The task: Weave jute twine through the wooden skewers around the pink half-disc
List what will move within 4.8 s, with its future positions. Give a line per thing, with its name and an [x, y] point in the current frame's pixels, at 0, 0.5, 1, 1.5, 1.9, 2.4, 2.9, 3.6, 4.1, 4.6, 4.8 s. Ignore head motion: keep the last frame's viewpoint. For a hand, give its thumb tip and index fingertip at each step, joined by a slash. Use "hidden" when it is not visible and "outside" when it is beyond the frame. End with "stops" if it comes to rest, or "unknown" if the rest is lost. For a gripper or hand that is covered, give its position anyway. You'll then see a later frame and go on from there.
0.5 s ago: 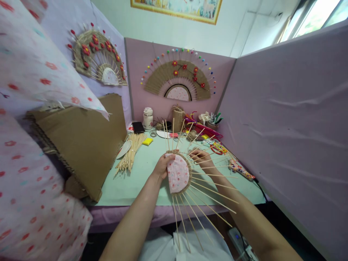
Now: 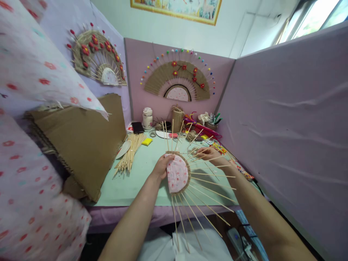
pink half-disc with wooden skewers: [178, 173] [178, 174] [178, 173] [177, 173] [176, 173] [177, 173] [178, 173] [176, 173] [176, 172] [174, 167] [173, 167]
jute twine: [194, 152] [201, 151] [196, 154] [196, 155] [197, 156] [197, 155] [198, 155] [201, 154] [202, 156] [200, 157] [199, 156]
left hand: [175, 156]/[174, 157] [176, 156]/[175, 158] [176, 156]/[175, 157] [175, 156]/[174, 157] [173, 155]/[173, 155] [174, 154]/[177, 151] [173, 153]/[177, 150] [173, 153]/[176, 151] [172, 153]/[175, 151] [166, 150]/[170, 147] [165, 149]/[168, 147]
right hand: [197, 154]/[197, 154] [204, 128]/[203, 128] [208, 134]/[205, 136] [199, 169]/[200, 170] [197, 174]/[199, 177] [200, 172]/[201, 172] [203, 171]/[203, 172] [215, 141]/[212, 139] [219, 142]/[217, 140] [198, 171]/[199, 174] [196, 168]/[197, 170]

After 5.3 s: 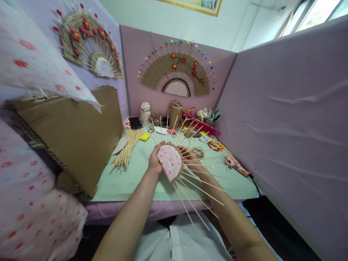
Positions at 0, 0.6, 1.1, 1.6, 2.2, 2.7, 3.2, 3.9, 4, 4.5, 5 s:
pink half-disc with wooden skewers: [171, 161] [167, 157] [181, 149] [183, 150] [179, 150] [174, 162] stops
jute twine: [198, 153] [198, 153] [198, 153] [198, 153] [198, 153] [197, 153] [198, 153] [198, 153] [199, 153] [204, 157] [207, 159]
left hand: [162, 145]/[164, 142] [157, 145]/[159, 142] [174, 152]/[173, 142] [176, 154]/[175, 144] [172, 142]/[173, 139] [167, 147]/[171, 144] [170, 149]/[173, 147] stops
right hand: [178, 157]/[178, 148] [166, 172]/[166, 159] [185, 158]/[184, 149] [187, 159]/[189, 155] [181, 158]/[181, 151] [185, 160]/[183, 160] [193, 161]/[191, 161] [200, 160]/[199, 161] [205, 156]/[205, 159] [218, 131]/[216, 129] [224, 126]/[219, 125]

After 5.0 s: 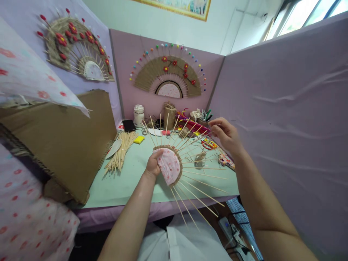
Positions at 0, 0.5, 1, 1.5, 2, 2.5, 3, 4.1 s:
pink half-disc with wooden skewers: [170, 165] [171, 167] [170, 165] [168, 162] [168, 162] [167, 160] stops
right hand: [213, 126]/[209, 126] [217, 124]/[211, 122] [216, 133]/[211, 132] [185, 168]/[189, 175] [180, 162]/[179, 153] [172, 166]/[173, 152] [165, 176]/[168, 159] [182, 169]/[182, 161]

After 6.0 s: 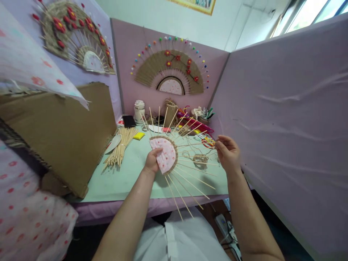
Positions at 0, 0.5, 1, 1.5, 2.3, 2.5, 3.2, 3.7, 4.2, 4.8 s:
pink half-disc with wooden skewers: [165, 154] [160, 150] [163, 152] [163, 152] [163, 152] [163, 152] [161, 150] stops
left hand: [163, 149]/[166, 144] [157, 146]/[161, 140] [159, 146]/[164, 141] [160, 146]/[166, 141] [160, 145]/[167, 141] [159, 145]/[167, 141] [157, 144]/[161, 140] stops
right hand: [216, 142]/[218, 137] [182, 172]/[179, 174] [179, 165]/[176, 154] [181, 159]/[177, 157] [200, 155]/[198, 150] [214, 145]/[212, 143] [215, 149]/[214, 145] [178, 177]/[175, 179] [180, 176]/[177, 178] [188, 171]/[186, 172]

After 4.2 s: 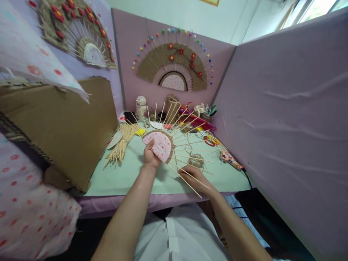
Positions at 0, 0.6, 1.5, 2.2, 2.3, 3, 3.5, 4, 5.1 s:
pink half-disc with wooden skewers: [160, 145] [161, 145] [162, 147] [162, 145] [161, 145] [160, 144] [161, 143] [174, 138] [168, 141]
left hand: [154, 139]/[162, 134] [156, 140]/[163, 136] [158, 141]/[163, 136] [158, 140]/[160, 136] [157, 140]/[160, 135] [155, 140]/[158, 135] [157, 139]/[160, 135] [183, 144]/[184, 142] [174, 143]/[179, 140]
right hand: [182, 173]/[179, 174] [190, 168]/[188, 170] [218, 147]/[215, 142] [217, 149]/[220, 142] [213, 152]/[214, 146] [173, 175]/[170, 169] [169, 161]/[174, 152] [185, 152]/[185, 148] [190, 156]/[189, 155]

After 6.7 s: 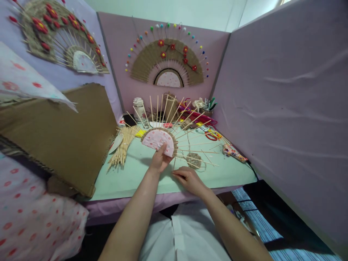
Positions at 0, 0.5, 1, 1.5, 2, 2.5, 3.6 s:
right hand: [175, 175]/[170, 175] [176, 166]/[176, 155] [176, 163]/[175, 160] [188, 159]/[185, 162] [219, 152]/[220, 148] [202, 160]/[200, 159] [196, 162]/[192, 160]

